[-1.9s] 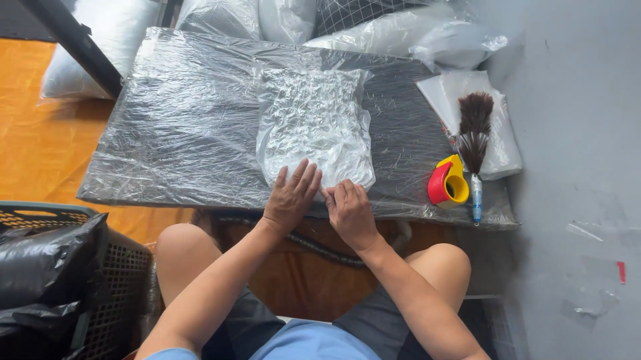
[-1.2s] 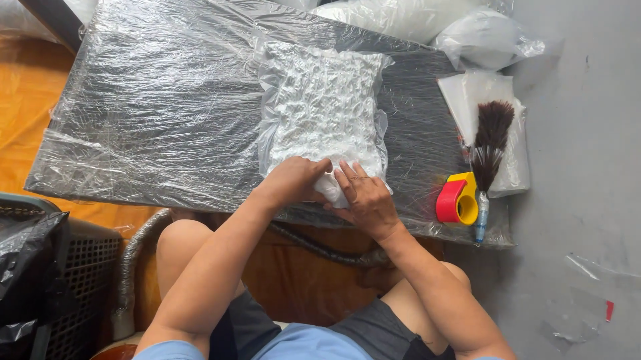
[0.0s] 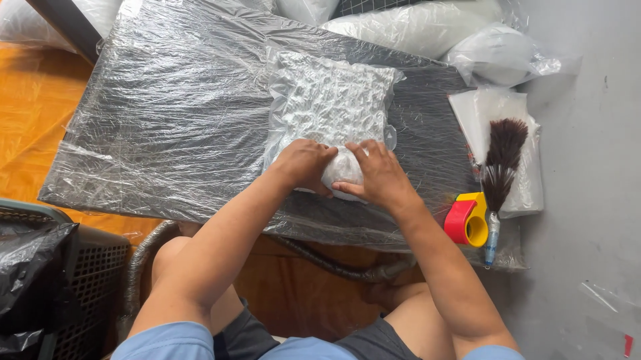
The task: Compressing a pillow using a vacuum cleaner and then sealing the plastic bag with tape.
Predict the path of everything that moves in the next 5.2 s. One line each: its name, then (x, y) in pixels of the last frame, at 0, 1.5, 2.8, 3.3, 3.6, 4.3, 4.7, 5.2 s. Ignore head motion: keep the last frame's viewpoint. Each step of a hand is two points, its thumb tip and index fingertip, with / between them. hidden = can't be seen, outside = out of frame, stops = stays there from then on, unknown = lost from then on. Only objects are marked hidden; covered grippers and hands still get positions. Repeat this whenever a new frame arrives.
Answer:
white pillow in clear plastic bag: (330, 125) (332, 144) (335, 184) (344, 173) (350, 163) (350, 148) (348, 142) (345, 137)
left hand: (327, 197)/(329, 160) (328, 206)/(322, 164) (336, 244)/(327, 197) (351, 231)/(351, 167) (358, 204)/(345, 154) (372, 152)/(346, 122) (374, 131)/(346, 113) (372, 110)/(343, 107)
right hand: (334, 190)/(347, 148) (340, 204)/(333, 156) (355, 247)/(356, 194) (364, 220)/(355, 168) (363, 199)/(358, 142) (363, 106)/(356, 116) (358, 95)/(353, 111) (354, 91)/(359, 107)

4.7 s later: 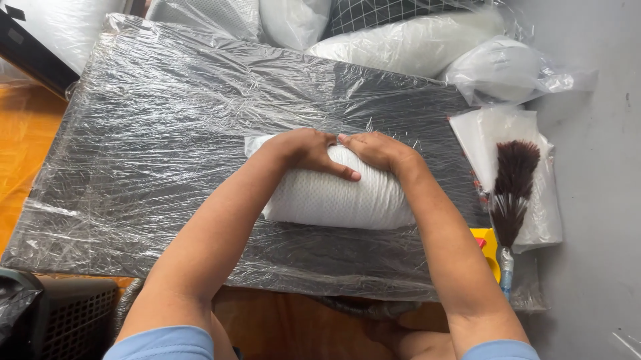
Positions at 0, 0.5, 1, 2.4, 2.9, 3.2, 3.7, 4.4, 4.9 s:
white pillow in clear plastic bag: (335, 185) (332, 176) (330, 174) (333, 187) (334, 177) (332, 173) (333, 179) (330, 202) (336, 236)
left hand: (360, 178)/(332, 151) (358, 152)/(330, 143) (358, 147)/(327, 147) (360, 176)/(329, 155) (359, 152)/(329, 147) (359, 143)/(329, 142) (358, 154)/(327, 152) (354, 234)/(325, 185) (341, 298)/(336, 219)
right hand: (343, 133)/(341, 147) (341, 125)/(349, 140) (337, 129)/(343, 138) (343, 141)/(348, 158) (340, 130)/(340, 134) (329, 131)/(345, 145) (332, 137)/(340, 150) (332, 177)/(345, 170) (333, 303)/(350, 211)

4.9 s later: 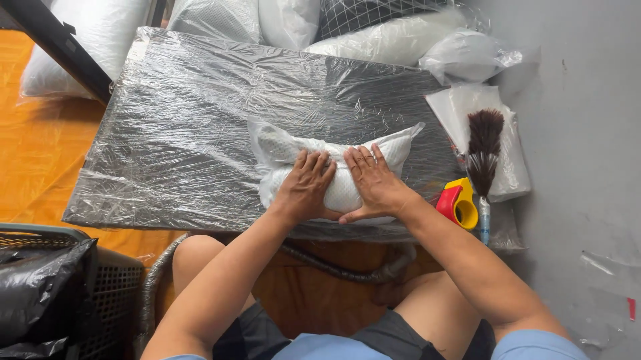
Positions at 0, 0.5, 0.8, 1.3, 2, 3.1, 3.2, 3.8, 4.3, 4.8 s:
red and yellow tape dispenser: (457, 205) (457, 205) (457, 205) (457, 205) (457, 205) (489, 197) (514, 192) (351, 165) (348, 167) (337, 173)
left hand: (343, 224)/(335, 163) (330, 242)/(350, 164) (328, 228)/(340, 160) (334, 223)/(348, 177) (334, 222)/(354, 182) (332, 206)/(351, 184) (333, 197)/(349, 183) (332, 198)/(348, 183) (332, 198)/(342, 180) (325, 197)/(334, 176)
right hand: (337, 228)/(345, 156) (346, 233)/(347, 176) (349, 221)/(348, 174) (353, 209)/(353, 187) (351, 215)/(353, 185) (487, 206)/(491, 212) (527, 201)/(514, 200) (362, 145)/(359, 157) (353, 147)/(353, 156) (337, 161)/(336, 175)

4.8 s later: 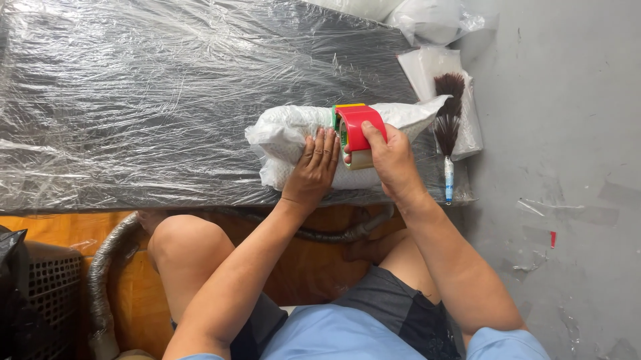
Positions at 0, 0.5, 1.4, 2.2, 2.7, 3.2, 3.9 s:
white pillow in clear plastic bag: (333, 143) (331, 135) (340, 151) (345, 153) (339, 150) stops
red and yellow tape dispenser: (359, 135) (359, 182) (357, 233) (343, 249) (440, 168) (438, 159) (438, 159)
left hand: (329, 161)/(339, 138) (327, 154)/(335, 133) (326, 190)/(342, 155) (347, 196)/(344, 161) (345, 191)/(341, 151) (345, 190)/(342, 150) (347, 189)/(344, 144)
right hand: (356, 122)/(351, 137) (368, 187)/(357, 195) (363, 242)/(353, 251) (340, 246)/(334, 256) (425, 182)/(436, 184) (447, 153)/(463, 141) (336, 133)/(335, 119)

